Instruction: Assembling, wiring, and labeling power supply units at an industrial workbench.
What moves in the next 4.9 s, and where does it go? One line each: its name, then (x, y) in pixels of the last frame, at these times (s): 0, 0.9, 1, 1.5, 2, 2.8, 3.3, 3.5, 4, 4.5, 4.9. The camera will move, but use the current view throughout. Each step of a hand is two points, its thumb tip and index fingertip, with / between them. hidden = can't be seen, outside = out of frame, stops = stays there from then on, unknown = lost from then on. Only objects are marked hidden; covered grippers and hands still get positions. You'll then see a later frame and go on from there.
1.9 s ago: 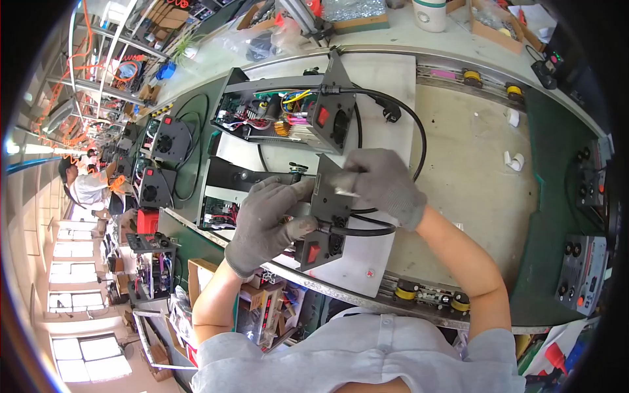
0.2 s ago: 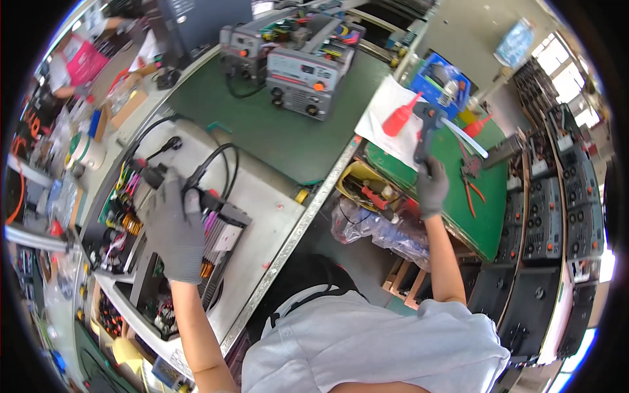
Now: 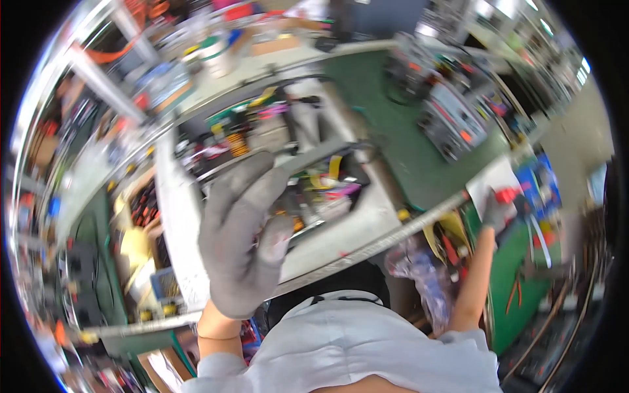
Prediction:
red squeeze bottle of glue: (506, 196) (262, 63) (255, 72) (250, 74) (240, 74) (189, 126) (191, 122) (188, 93) (220, 128) (218, 131) (196, 125)
small open gray power supply unit: (241, 133) (211, 135) (210, 136) (209, 135) (167, 144) (186, 153) (189, 148) (184, 141) (181, 130) stops
left hand: (292, 220)/(279, 177) (252, 166)/(265, 120) (251, 158)/(261, 120) (255, 137)/(264, 122) (154, 166)/(151, 158) (184, 183)/(175, 172) (183, 174)/(177, 166) (176, 157)/(173, 155) (173, 150)/(172, 152) stops
right hand: (489, 192)/(503, 197) (237, 62)/(240, 27) (233, 74)/(231, 44) (228, 77)/(225, 51) (214, 75)/(212, 52) (176, 141)/(158, 125) (179, 138)/(162, 121) (165, 110)/(150, 86) (214, 136)/(189, 122) (214, 139)/(188, 127) (186, 133)/(168, 110)

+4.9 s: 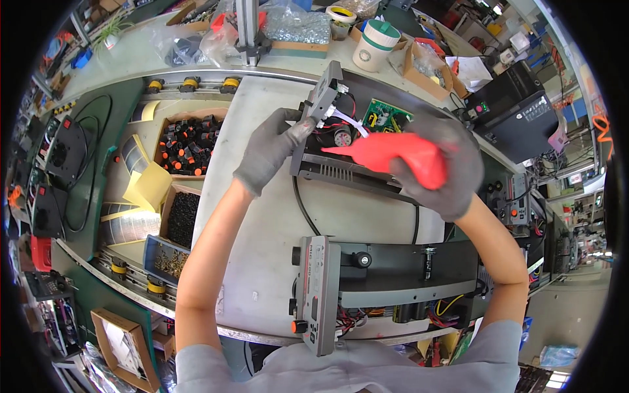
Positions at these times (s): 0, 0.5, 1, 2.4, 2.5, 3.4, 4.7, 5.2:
red squeeze bottle of glue: (395, 155) (366, 138) (396, 127) (420, 111) (438, 116) (377, 132) (422, 150) (510, 174)
small open gray power supply unit: (375, 138) (376, 133) (377, 129) (379, 135) (379, 135) (385, 138) (373, 168) (376, 169)
left hand: (313, 124)/(301, 122) (310, 110)/(305, 116) (316, 104)/(305, 116) (314, 108)/(305, 115) (314, 109)/(305, 116) (311, 112)/(305, 115) (303, 186)/(286, 152) (333, 344)/(328, 317)
right hand: (389, 162)/(410, 124) (362, 146)/(374, 109) (388, 132)/(414, 100) (408, 116)/(439, 87) (423, 123)/(457, 93) (375, 144)/(384, 114) (419, 151)/(444, 116) (545, 179)/(535, 154)

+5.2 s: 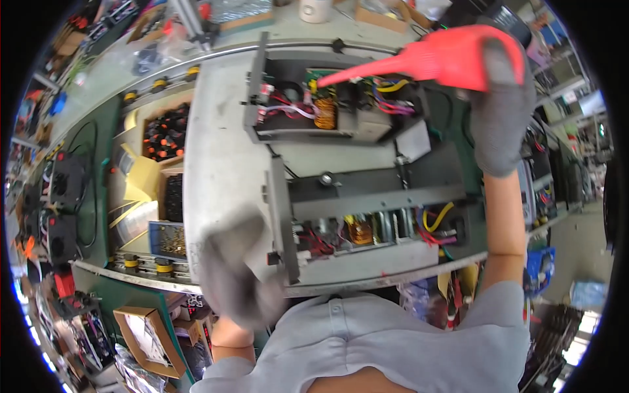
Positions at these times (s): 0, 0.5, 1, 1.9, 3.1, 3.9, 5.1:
red squeeze bottle of glue: (454, 59) (495, 250) (506, 278) (482, 265) (336, 233) (404, 255) (355, 254)
large open gray power supply unit with crossbar: (366, 211) (369, 220) (367, 215) (367, 210) (350, 203) (365, 175) (361, 173)
left hand: (289, 261)/(268, 225) (424, 263)/(431, 247) (426, 259)/(432, 242) (406, 279)/(415, 263) (295, 270)/(270, 228) (277, 213)/(267, 192) (277, 213)/(268, 188)
right hand: (492, 50)/(478, 35) (500, 259)/(535, 243) (511, 292)/(543, 279) (484, 262)/(515, 253) (335, 232)/(310, 215) (395, 254)/(424, 244) (339, 257)/(367, 235)

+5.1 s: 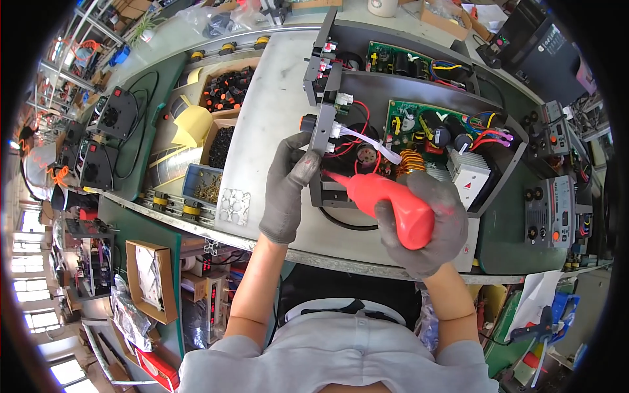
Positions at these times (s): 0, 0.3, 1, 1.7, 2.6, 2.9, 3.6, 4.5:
red squeeze bottle of glue: (389, 203) (436, 221) (434, 203) (436, 192) (404, 178) (405, 182) (444, 247) (505, 251)
large open gray power supply unit with crossbar: (408, 149) (408, 148) (411, 144) (410, 144) (410, 145) (413, 146) (405, 175) (404, 176)
left hand: (315, 155)/(312, 138) (312, 156)/(309, 137) (313, 157)/(309, 137) (312, 158)/(310, 139) (314, 160)/(311, 139) (315, 160)/(312, 139) (310, 222)/(309, 175) (301, 217)/(301, 177)
right hand: (371, 209)/(404, 178) (414, 234)/(466, 214) (409, 219)/(459, 195) (416, 212)/(465, 193) (394, 175)/(429, 155) (397, 178)/(435, 161) (434, 262)/(501, 232) (523, 260)/(549, 234)

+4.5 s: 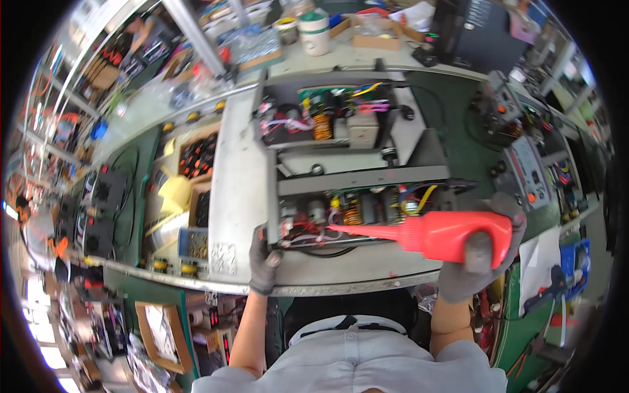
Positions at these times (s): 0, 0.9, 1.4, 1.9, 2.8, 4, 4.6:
red squeeze bottle of glue: (452, 236) (543, 285) (553, 267) (539, 267) stops
small open gray power supply unit: (326, 116) (326, 116) (340, 111) (361, 108) (515, 115) (459, 91) (355, 110)
large open gray power supply unit with crossbar: (359, 198) (357, 194) (376, 189) (403, 182) (549, 183) (514, 180) (408, 190)
white conveyor pallet board: (319, 177) (319, 177) (348, 176) (365, 170) (490, 160) (440, 155) (340, 175)
left hand: (274, 257)/(271, 223) (286, 223)/(293, 211) (229, 199)/(221, 189) (257, 206)/(246, 184) (447, 185)/(446, 174) (198, 213)/(195, 210) (219, 165)/(212, 162)
right hand: (467, 238)/(498, 201) (538, 274)/(550, 278) (549, 260)/(560, 263) (500, 274)/(523, 278) (409, 250)/(419, 238) (404, 220)/(404, 202) (291, 240)/(279, 223)

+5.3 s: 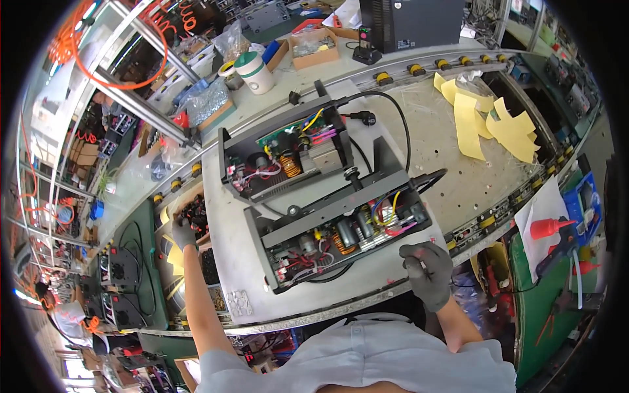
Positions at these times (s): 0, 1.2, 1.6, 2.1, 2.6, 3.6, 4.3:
small open gray power supply unit: (285, 155) (285, 155) (285, 155) (289, 161) (293, 162) (307, 144) (304, 144)
small black control knob: hidden hidden hidden hidden (248, 269) (226, 177) (230, 172)
left hand: (184, 218)/(178, 216) (252, 266)/(262, 275) (253, 245)/(266, 251) (259, 263)/(268, 265) (236, 258)/(245, 246) (218, 176)/(235, 173) (233, 181)/(235, 172)
right hand: (407, 260)/(405, 252) (351, 204)/(344, 198) (211, 177)/(210, 175) (235, 177)/(234, 180) (239, 179)/(239, 177) (353, 98)/(354, 88) (344, 102)/(345, 93)

